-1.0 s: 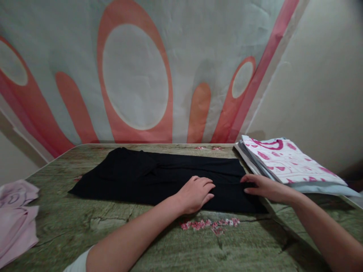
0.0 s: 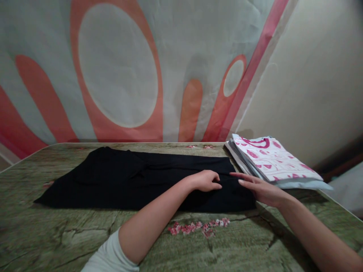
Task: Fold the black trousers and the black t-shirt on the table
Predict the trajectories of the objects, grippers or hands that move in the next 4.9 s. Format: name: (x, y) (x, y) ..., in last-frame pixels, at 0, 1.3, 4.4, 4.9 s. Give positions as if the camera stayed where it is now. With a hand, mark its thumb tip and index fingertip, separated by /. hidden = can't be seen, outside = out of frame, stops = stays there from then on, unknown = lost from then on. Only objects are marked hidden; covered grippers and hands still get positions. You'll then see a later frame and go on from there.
black trousers: (150, 179) (151, 181) (152, 189) (153, 190)
right hand: (240, 183)/(230, 175) (255, 214)/(244, 183) (275, 225)/(277, 228) (255, 205)/(252, 206)

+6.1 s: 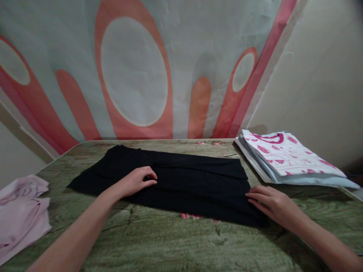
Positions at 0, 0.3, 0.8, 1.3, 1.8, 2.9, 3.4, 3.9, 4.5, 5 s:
left hand: (158, 182)/(157, 181) (156, 186)/(154, 183) (151, 182)/(152, 181) (160, 180)/(162, 177) (192, 218)/(199, 196) (181, 207)/(185, 185) (106, 167)/(106, 163) (100, 172)/(95, 175) (105, 160)/(99, 165) (102, 156)/(98, 159)
right hand: (254, 201)/(246, 197) (251, 199)/(246, 197) (262, 195)/(258, 194) (253, 187)/(251, 182) (251, 192)/(250, 184) (246, 213)/(239, 191) unknown

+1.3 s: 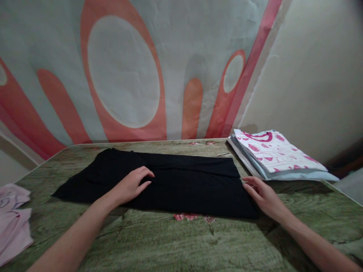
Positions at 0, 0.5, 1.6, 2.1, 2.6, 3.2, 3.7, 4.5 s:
left hand: (153, 183)/(155, 180) (185, 220)/(193, 197) (174, 209)/(179, 187) (95, 172)/(96, 168) (90, 177)/(83, 181) (94, 164)/(89, 170) (91, 161)/(88, 164) (106, 157)/(100, 162)
right hand: (245, 186)/(243, 181) (243, 190)/(242, 182) (239, 211)/(232, 189) unknown

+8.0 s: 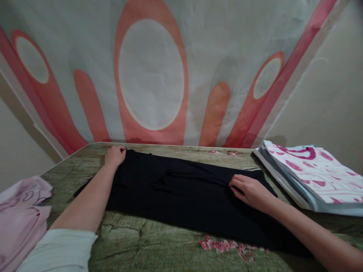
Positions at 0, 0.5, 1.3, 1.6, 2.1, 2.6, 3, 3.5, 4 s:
left hand: (126, 151)/(125, 150) (201, 174)/(203, 170) (204, 173)/(204, 165) (201, 174)/(204, 166) (203, 174)/(202, 165) (210, 182)/(212, 181) (208, 182)/(206, 180) (209, 180)/(203, 178) (196, 176)/(193, 175)
right hand: (235, 189)/(231, 190) (250, 184)/(247, 185) (245, 196)/(234, 187) (244, 188)/(236, 184) (250, 198)/(244, 180) (239, 184)/(235, 172) (243, 189)/(242, 175) (236, 194)/(234, 188) (237, 194)/(238, 190)

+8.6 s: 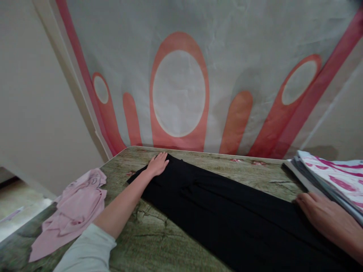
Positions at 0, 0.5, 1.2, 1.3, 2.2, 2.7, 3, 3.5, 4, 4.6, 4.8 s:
left hand: (169, 161)/(168, 154) (174, 171)/(173, 163) (199, 188)/(189, 186) (197, 186)/(188, 185) (191, 187)/(186, 188) (181, 192)/(182, 191) (182, 193)/(184, 191) (146, 172)/(149, 170) (149, 172)/(147, 172) (151, 169)/(150, 167) (171, 174)/(172, 172)
right hand: (297, 203)/(298, 206) (264, 218)/(254, 196) (242, 203)/(235, 191) (229, 197)/(221, 193) (205, 185)/(202, 185) (200, 194)/(190, 191) (196, 194)/(185, 194) (192, 172)/(191, 171) (179, 163)/(182, 164) (186, 161)/(189, 158) (197, 168)/(198, 164)

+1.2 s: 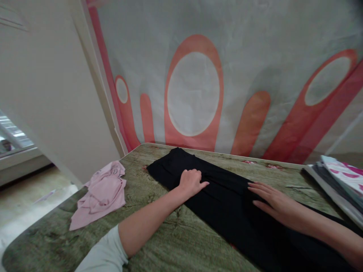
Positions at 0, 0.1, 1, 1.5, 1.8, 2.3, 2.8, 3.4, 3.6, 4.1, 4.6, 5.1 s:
black trousers: (213, 198) (211, 198) (212, 197) (211, 196) (212, 196) (214, 196) (213, 194) (213, 193) (213, 193) (221, 196) (225, 197) (234, 201)
left hand: (210, 184)/(200, 182) (208, 182)/(199, 181) (203, 182)/(197, 183) (192, 186)/(194, 185) (193, 187)/(195, 186) (160, 166)/(162, 164) (162, 166)/(160, 166) (164, 164)/(163, 162) (183, 169)/(183, 167) (199, 176)/(201, 168) (202, 180)/(202, 179) (208, 189)/(209, 178)
right hand: (254, 202)/(246, 191) (240, 195)/(232, 190) (216, 182)/(213, 182) (211, 189)/(201, 186) (207, 189)/(196, 189) (203, 169)/(202, 168) (191, 160)/(193, 161) (197, 158)/(200, 156) (208, 166)/(209, 162) (254, 211)/(244, 191) (255, 215)/(249, 208) (269, 235)/(274, 235)

